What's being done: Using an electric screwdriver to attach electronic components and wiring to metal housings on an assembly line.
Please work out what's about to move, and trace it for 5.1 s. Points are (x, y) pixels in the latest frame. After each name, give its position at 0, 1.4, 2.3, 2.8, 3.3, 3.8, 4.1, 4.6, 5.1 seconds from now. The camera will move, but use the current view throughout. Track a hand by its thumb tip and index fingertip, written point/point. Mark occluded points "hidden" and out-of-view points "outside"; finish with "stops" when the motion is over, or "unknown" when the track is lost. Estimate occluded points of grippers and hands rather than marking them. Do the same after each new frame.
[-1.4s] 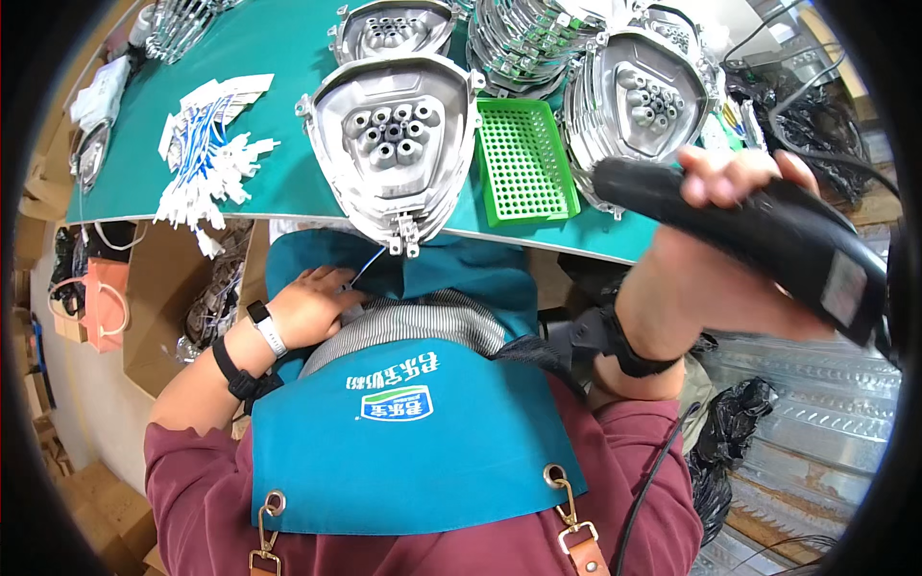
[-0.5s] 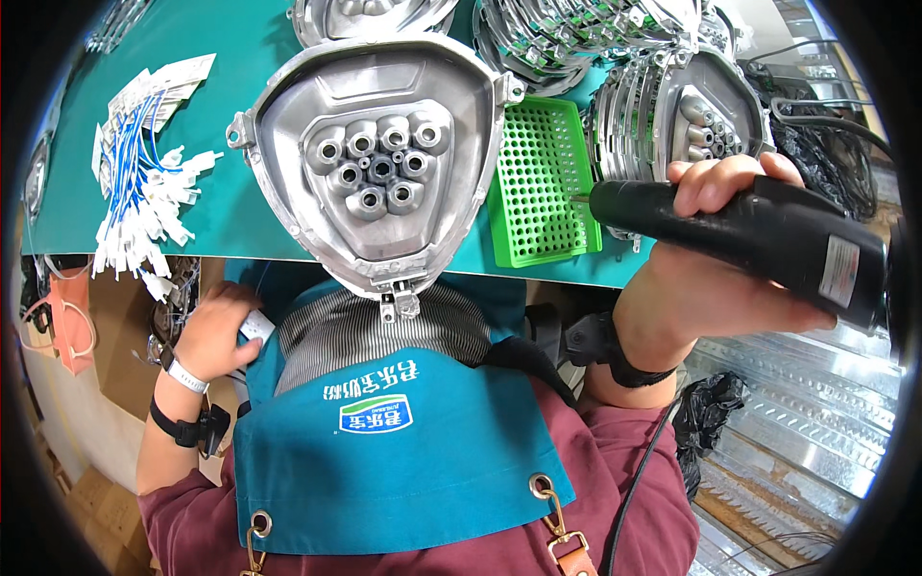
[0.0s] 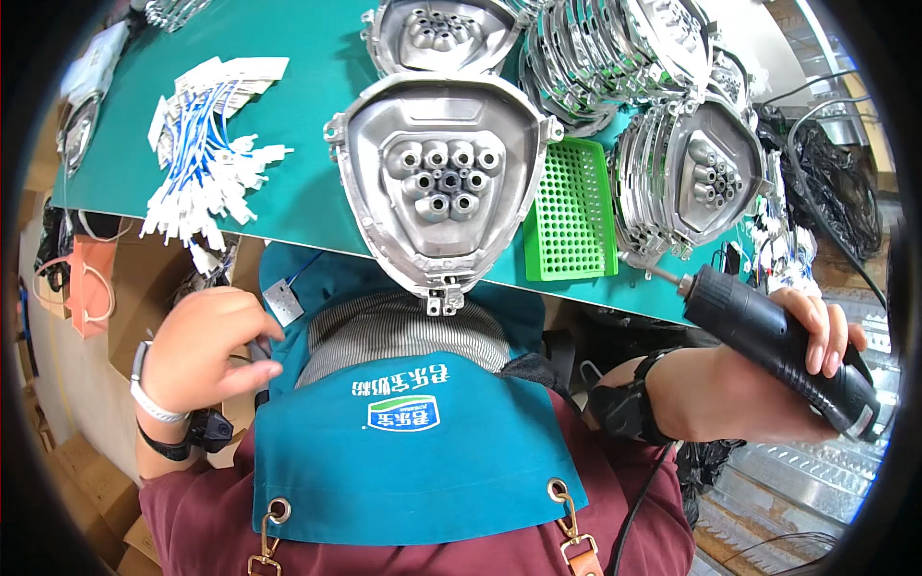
black electric screwdriver: (771, 343) (731, 351) (761, 359) (714, 262) (697, 226) (682, 199) (665, 171) (679, 176) (680, 153)
white circuit board with blue wire: (282, 302) (283, 301) (468, 147) (483, 184) (495, 182) (497, 185) stops
left hand: (273, 369)/(270, 331) (273, 301)/(250, 276) (449, 159)/(464, 127) (447, 210)/(461, 145) (464, 212)/(468, 148) stops
right hand: (844, 417)/(852, 350) (825, 403)/(835, 350) (842, 458)/(869, 377) (847, 444)/(877, 265) unknown

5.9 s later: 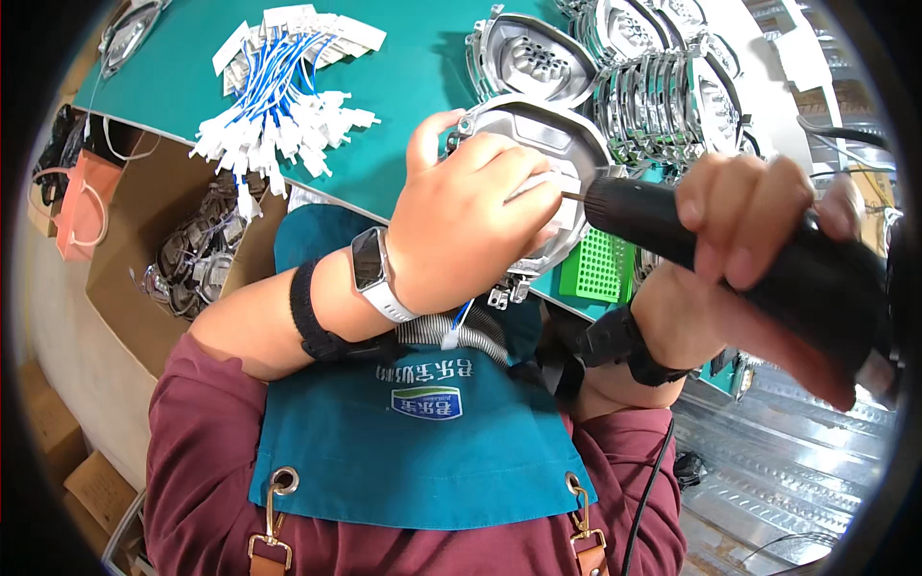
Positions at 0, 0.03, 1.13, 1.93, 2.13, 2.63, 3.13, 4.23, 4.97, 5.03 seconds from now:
black electric screwdriver: (742, 252) (752, 264) (730, 342) (730, 294) (729, 287) (734, 337) (716, 292) (711, 262) (731, 365) (731, 363)
white circuit board with blue wire: (552, 202) (553, 201) (552, 195) (530, 197) (528, 195) (536, 192) stops
left hand: (532, 223)/(556, 191) (531, 222)/(555, 191) (490, 255)/(527, 208) (477, 212)/(517, 155) (475, 214)/(513, 157) (490, 214)/(516, 163) (504, 220)/(523, 170) (507, 216)/(525, 167) (507, 289)/(530, 254) (498, 324)/(516, 297)
right hand: (806, 459)/(839, 258) (802, 474)/(846, 275) (759, 441)/(776, 322) (773, 381)/(763, 255) (776, 364)/(758, 248) (789, 482)/(827, 359) (769, 501)/(828, 301) (790, 490)/(824, 247) (778, 460)/(809, 383) (778, 443)/(806, 384)

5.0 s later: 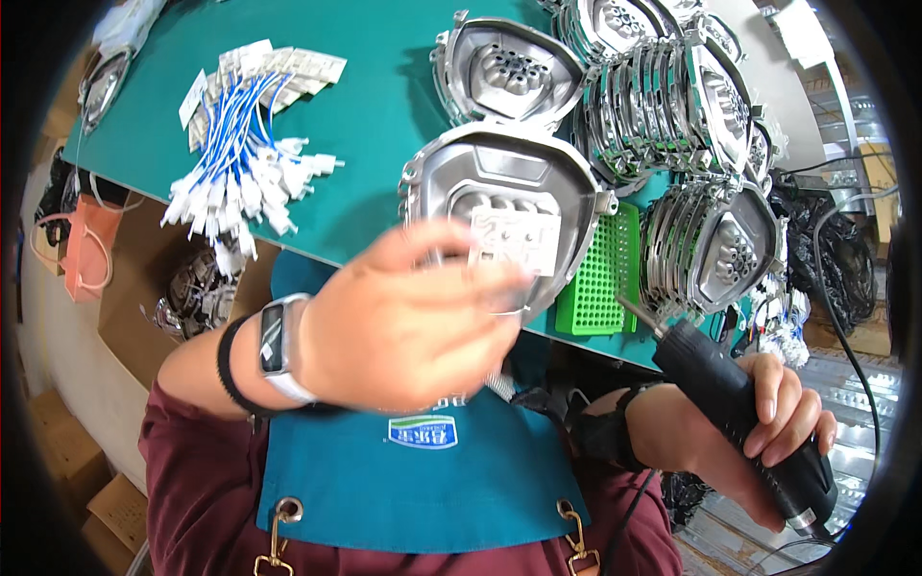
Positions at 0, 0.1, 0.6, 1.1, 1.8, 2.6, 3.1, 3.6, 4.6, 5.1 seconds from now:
black electric screwdriver: (742, 418) (742, 415) (731, 399) (731, 395) (742, 388) (746, 343) (737, 321) (801, 436) (733, 381) (746, 409)
white circuit board with blue wire: (514, 242) (514, 242) (531, 243) (525, 236) hidden hidden hidden hidden (552, 252) (539, 236)
triangular metal housing: (504, 219) (504, 219) (504, 219) (504, 219) (504, 219) (504, 198) (518, 201) (510, 199) (498, 221) (503, 205)
left hand: (487, 352)/(510, 314) (477, 393)/(495, 363) (481, 313)/(501, 246) (479, 267)/(500, 247) (489, 257)/(486, 264) (489, 269)/(503, 276) (513, 272)/(528, 279) (489, 261)/(498, 260) (481, 279)/(507, 270) (490, 288)/(522, 264)
right hand: (780, 523)/(825, 438) (782, 507)/(822, 437) (793, 450)/(804, 416) (791, 463)/(805, 423) (823, 389)/(831, 411) (855, 332)/(863, 342) (878, 283)/(856, 282) unknown

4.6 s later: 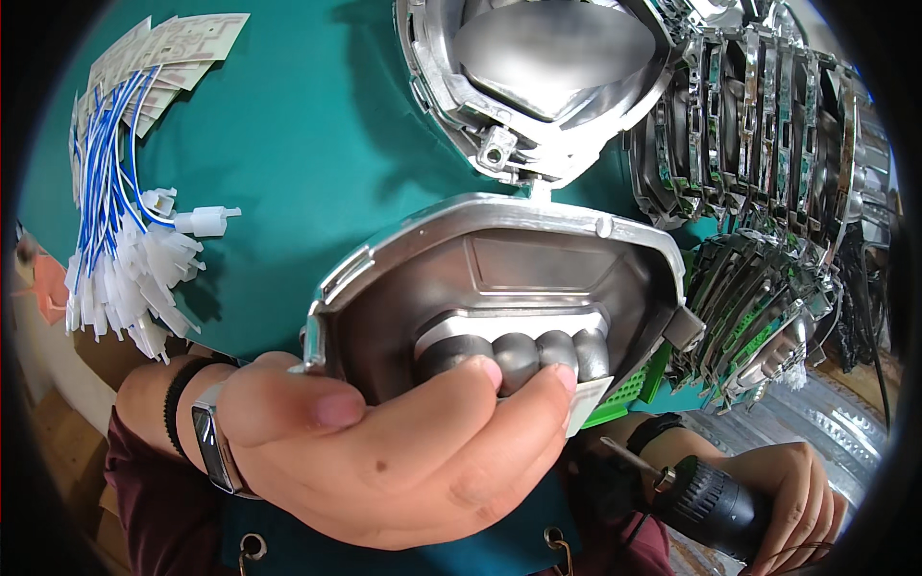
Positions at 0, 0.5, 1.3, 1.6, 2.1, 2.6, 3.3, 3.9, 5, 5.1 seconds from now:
black electric screwdriver: (732, 518) (733, 530) (730, 542) (735, 538) (733, 542) (758, 516) (774, 463) (790, 423) (758, 532) (755, 543)
white circuit board with blue wire: (583, 403) (568, 397) (522, 476) (552, 398) (524, 412) (472, 294) (482, 303) (149, 372) hidden hidden
triangular metal housing: (504, 331) (522, 356) (551, 461) (544, 410) (532, 411) (469, 287) (482, 294) (81, 288) hidden hidden
white circuit board with blue wire: hidden hidden hidden hidden hidden hidden hidden (165, 58) (261, 29) (259, 22)
left hand: (470, 412)/(510, 411) (482, 454)/(534, 442) (501, 476)/(555, 468) (497, 409)/(598, 354) (483, 417)/(572, 381) (487, 158)/(517, 122) (518, 124)/(512, 101) unknown
right hand: (794, 557)/(786, 571) (790, 564)/(783, 573) outside/(770, 558) outside/(781, 546) outside/(781, 551) (739, 574)/(806, 506) (780, 534)/(815, 390) (801, 490)/(816, 355) outside/(808, 528) outside/(806, 541)

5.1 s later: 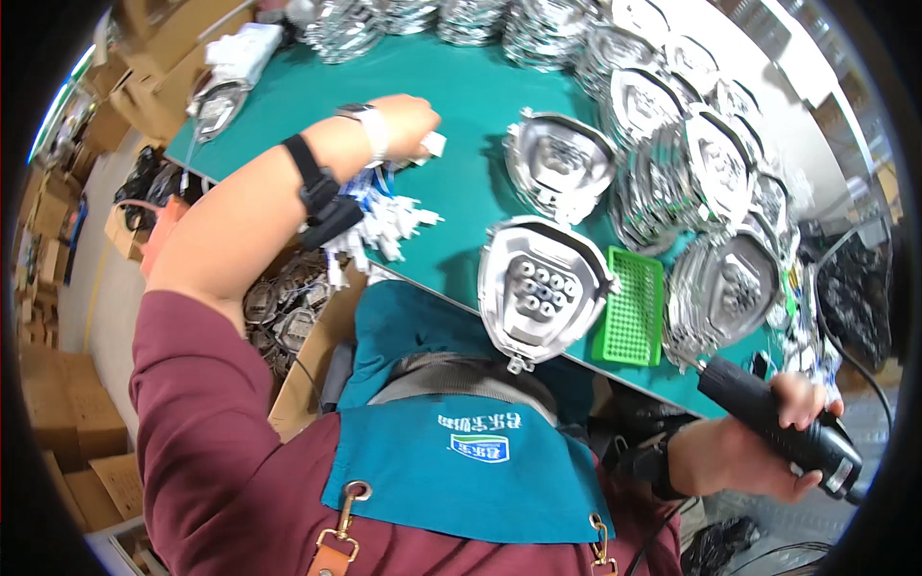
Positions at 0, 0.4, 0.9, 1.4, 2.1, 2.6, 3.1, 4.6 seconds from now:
black electric screwdriver: (778, 420) (774, 393) (756, 392) (755, 359) (693, 300) (675, 261) (778, 349) (742, 339)
white circuit board with blue wire: (429, 144) (437, 136) (581, 379) (559, 297) (557, 303) (552, 304) (556, 305) hidden
left hand: (419, 153)/(419, 133) (427, 173)/(451, 70) (543, 399)/(590, 353) (543, 308)/(570, 268) (531, 318)/(558, 278) (538, 318)/(557, 280) (546, 321)/(559, 279) (610, 319)/(642, 291)
right hand: (806, 489)/(836, 400) (810, 470)/(837, 384) (820, 451)/(841, 362) (816, 452)/(837, 333) (760, 394)/(735, 220) (780, 351)/(674, 190) (834, 428)/(833, 303) (763, 403)/(763, 300)

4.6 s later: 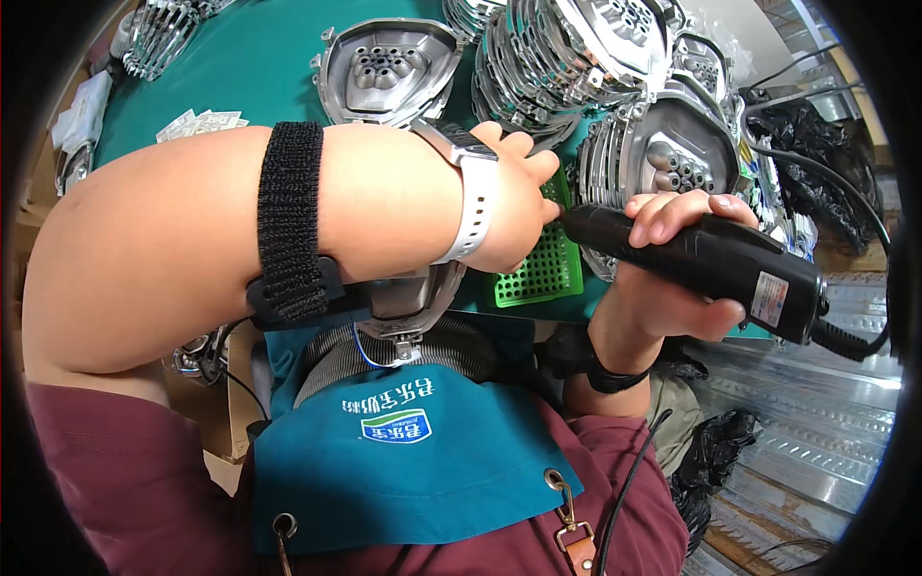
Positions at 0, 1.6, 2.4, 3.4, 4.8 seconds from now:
black electric screwdriver: (699, 262) (749, 345) (643, 387) (459, 299) (703, 252)
white circuit board with blue wire: hidden hidden (386, 276) (397, 256) (242, 344)
triangular metal housing: (408, 281) (408, 281) (408, 281) (408, 281) (252, 314)
left hand: (504, 247)/(542, 199) (471, 300)/(497, 239) (395, 330)/(399, 258) (395, 284)/(371, 233) (215, 361)/(249, 244)
right hand: (742, 361)/(724, 197) (807, 466)/(836, 319) (761, 552)/(824, 349) outside/(452, 52) (767, 297)/(734, 190)

